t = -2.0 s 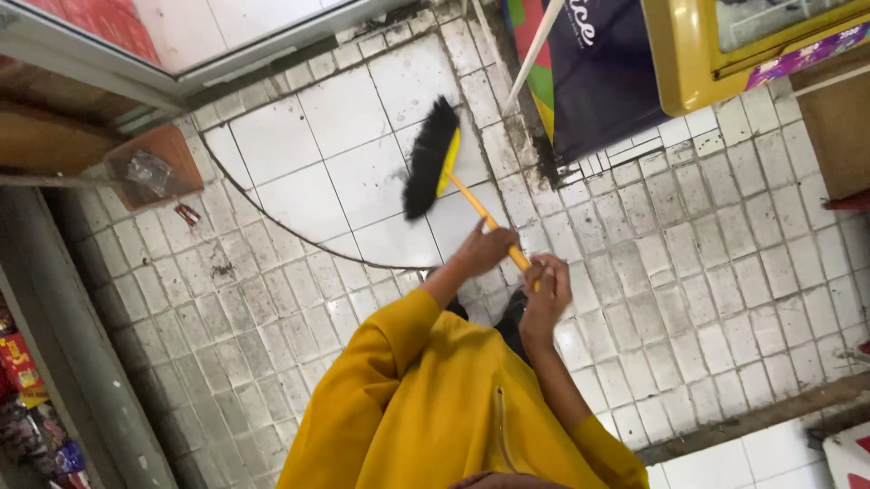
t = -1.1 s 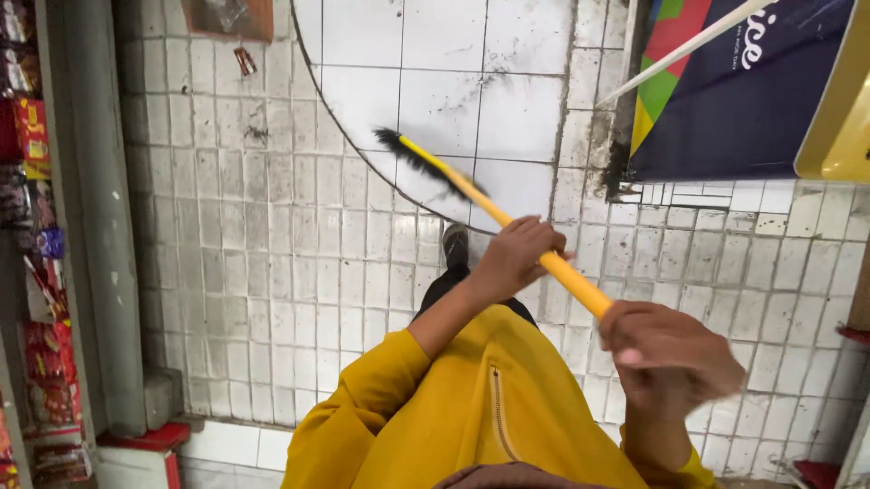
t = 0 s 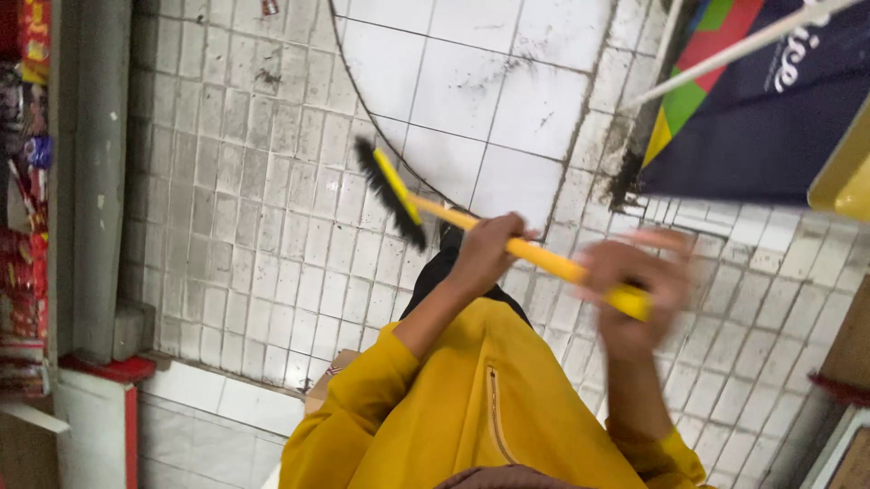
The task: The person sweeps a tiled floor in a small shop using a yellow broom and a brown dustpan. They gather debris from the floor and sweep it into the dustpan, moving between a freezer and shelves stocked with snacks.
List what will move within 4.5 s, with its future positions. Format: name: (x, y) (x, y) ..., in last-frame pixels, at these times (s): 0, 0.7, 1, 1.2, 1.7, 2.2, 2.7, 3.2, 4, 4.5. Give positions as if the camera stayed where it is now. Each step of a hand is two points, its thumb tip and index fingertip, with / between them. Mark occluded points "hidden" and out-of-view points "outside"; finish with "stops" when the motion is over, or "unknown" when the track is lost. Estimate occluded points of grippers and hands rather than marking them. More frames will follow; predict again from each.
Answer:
yellow broom with black bristles: (442, 212) (392, 134) (229, 129) (174, 106) (237, 32) outside outside outside (116, 29) (138, 7)
left hand: (529, 247)/(522, 236) (475, 173)/(456, 170) (362, 182)/(355, 159) (288, 147)/(283, 129) (333, 96)/(322, 76) (285, 18)/outside (279, 24)/(275, 6) outside (206, 62)/(203, 57) (228, 38)/(220, 25)
right hand: (640, 285)/(625, 262) (444, 193)/(440, 202) (389, 149)/(361, 162) (238, 86)/(228, 107) (262, 29)/(260, 53) outside outside outside outside outside

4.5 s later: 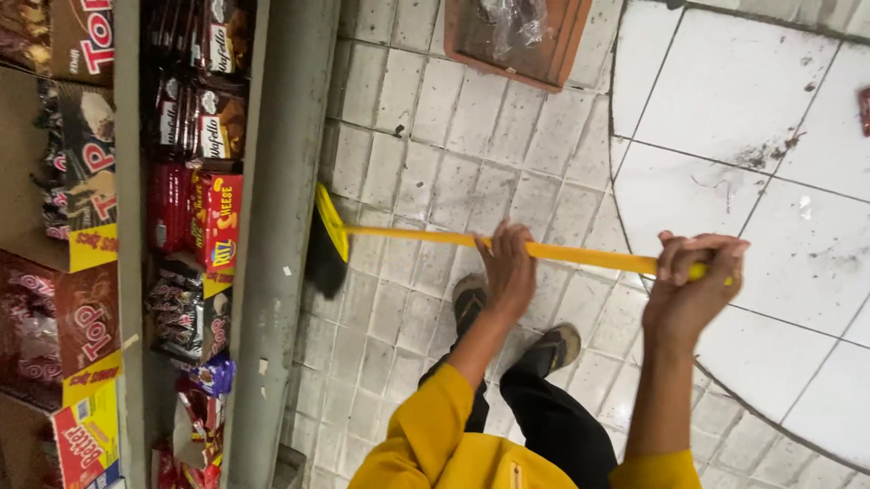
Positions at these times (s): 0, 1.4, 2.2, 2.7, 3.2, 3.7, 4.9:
yellow broom with black bristles: (415, 235) (544, 264) (492, 145) (509, 181) (763, 446) outside outside
left hand: (531, 251)/(525, 236) (731, 470)/(717, 462) (507, 235)/(514, 228) (523, 291)/(532, 282) outside outside outside
right hand: (741, 239)/(691, 243) outside (662, 337)/(622, 359) (653, 418)/(614, 407) outside unknown

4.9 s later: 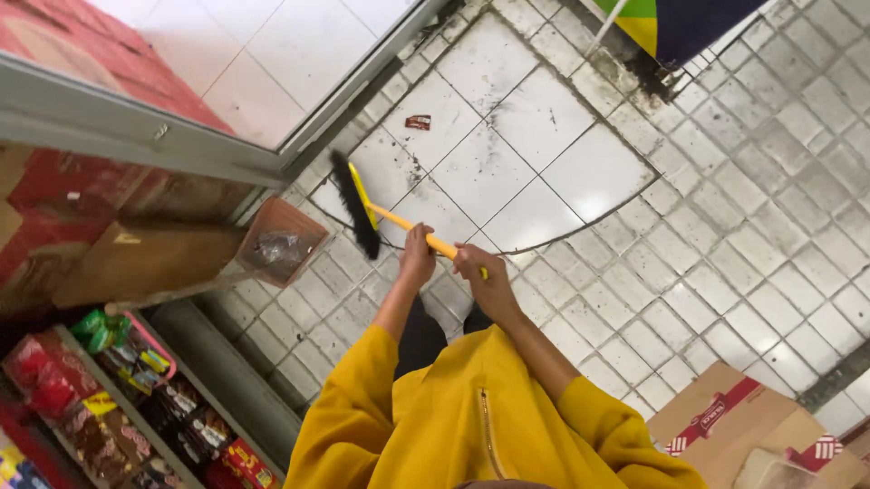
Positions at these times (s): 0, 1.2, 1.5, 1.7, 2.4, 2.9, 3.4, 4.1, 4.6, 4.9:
yellow broom with black bristles: (391, 217) (427, 136) (452, 89) (447, 65) (509, 37) (548, 103) (594, 100) (565, 101) (502, 109) (458, 112)
left hand: (435, 247)/(434, 231) (461, 201)/(465, 189) (484, 181)/(492, 166) (471, 151)/(481, 137) (528, 141)/(536, 131) (554, 210)/(561, 195) (586, 209)/(589, 203) (570, 197)/(576, 194) (521, 172)/(529, 157) (467, 172)/(461, 137)
right hand: (463, 252)/(459, 269) (472, 179)/(454, 206) (541, 178)/(500, 208) (505, 133)/(482, 152) (607, 134)/(575, 154) (637, 187)/(599, 203) (687, 190)/(651, 199) (681, 166)/(639, 184) (566, 136)/(542, 134) (468, 158)/(470, 161)

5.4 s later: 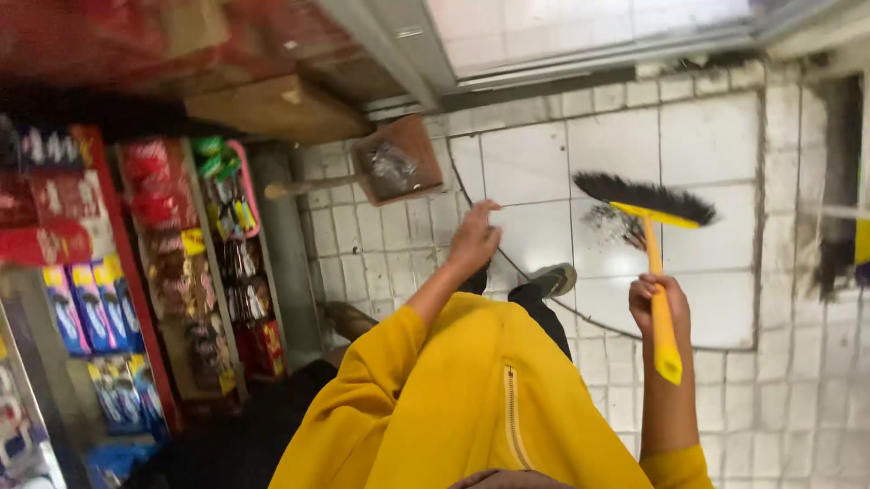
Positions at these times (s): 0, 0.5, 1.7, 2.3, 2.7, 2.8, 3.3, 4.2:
yellow broom with black bristles: (652, 244) (540, 218) (658, 294) (659, 313) (661, 309) (665, 306) (661, 357) (693, 327)
brown dustpan with long wooden handle: (397, 160) (397, 160) (530, 164) (610, 168) (625, 159) (634, 155) (655, 178) (639, 193)
left hand: (498, 232)/(499, 213) (347, 202)/(319, 212) (508, 162)/(501, 162) (699, 181)/(698, 178) (720, 144)/(722, 140) (723, 133)/(724, 130) (757, 151)/(754, 146) (718, 180)/(723, 170)
right hand: (652, 275)/(654, 277) (554, 237)/(553, 238) (624, 370)/(636, 361) (624, 420)/(638, 398) (617, 398)/(634, 374) (608, 394)/(629, 371) (554, 410)/(576, 408) (617, 360)/(633, 355)

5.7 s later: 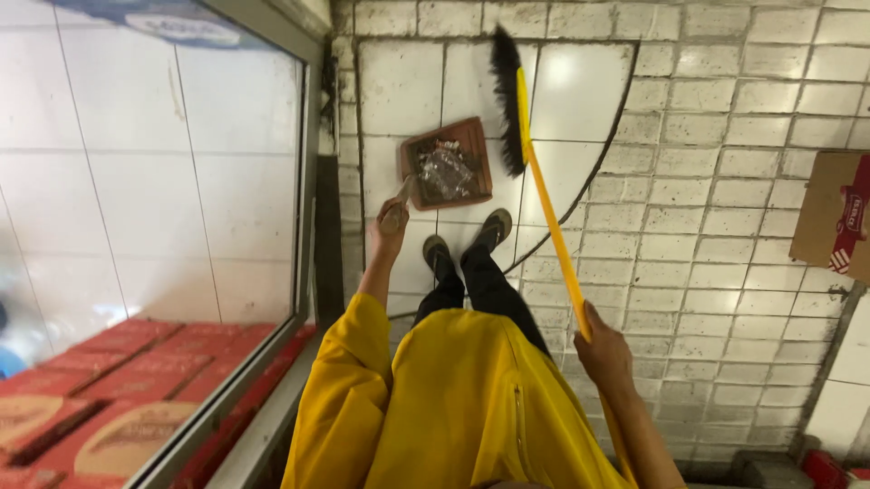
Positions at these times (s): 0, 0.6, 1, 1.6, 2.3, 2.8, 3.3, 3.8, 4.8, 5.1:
yellow broom with black bristles: (545, 201) (589, 168) (608, 161) (602, 164) (579, 154) (627, 157) (657, 165) (657, 181) (467, 178) (471, 195)
brown dustpan with long wooden handle: (446, 166) (480, 162) (534, 128) (543, 128) (544, 138) (540, 131) (553, 126) (545, 123) (601, 15) (588, 28)
left hand: (409, 206)/(406, 201) (430, 187)/(429, 188) (487, 175)/(479, 174) (508, 169)/(511, 179) (537, 180)/(532, 188) (492, 201)/(464, 185) (493, 173)/(484, 172) (451, 182)/(447, 172) (416, 139)/(422, 122) (404, 145)/(410, 129)
right hand: (578, 341)/(585, 310) (642, 308)/(640, 274) (666, 291)/(664, 259) (649, 266)/(640, 236) (622, 250)/(618, 224) (661, 271)/(658, 241) (666, 293)/(675, 265) (652, 304)/(665, 280) (486, 259)/(491, 245) (487, 264)/(493, 252)

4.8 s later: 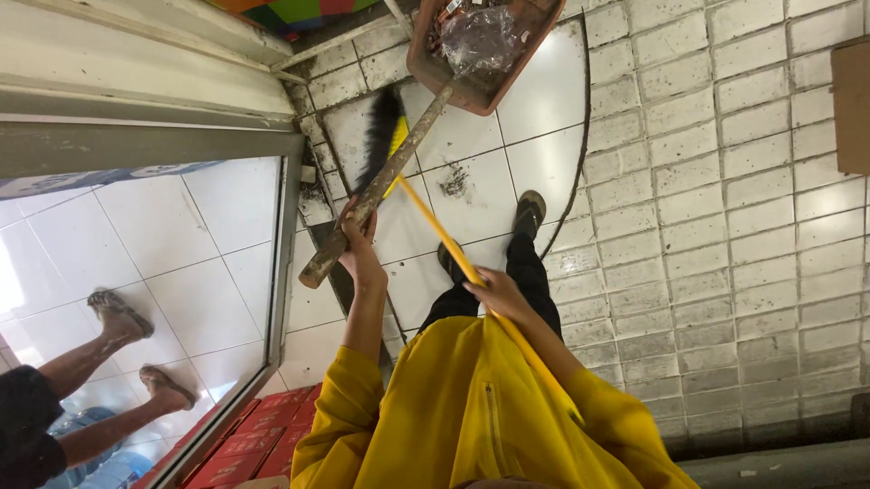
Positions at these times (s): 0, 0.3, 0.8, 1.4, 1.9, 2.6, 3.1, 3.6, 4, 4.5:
yellow broom with black bristles: (428, 217) (445, 226) (502, 237) (527, 243) (467, 254) (567, 201) (564, 194) (584, 164) (512, 204) (524, 191)
brown dustpan with long wooden handle: (478, 43) (469, 60) (444, 74) (440, 85) (440, 83) (421, 136) (415, 172) (431, 172) stops
left hand: (350, 217)/(351, 199) (340, 227)/(342, 209) (322, 238)/(326, 224) (310, 244)/(315, 231) (316, 247)/(320, 235) (328, 261)/(326, 253) (338, 258)/(338, 254) (374, 237)/(370, 235) (398, 219)/(390, 214) (402, 219)/(394, 214)
right hand: (468, 289)/(474, 272) (480, 287)/(485, 272) (542, 327)/(548, 308) (544, 338)/(552, 320) (511, 320)/(507, 302) (611, 304)/(614, 275) (590, 271)/(597, 260) (614, 292)/(622, 262) (546, 300)/(546, 273) (559, 309)/(559, 278)

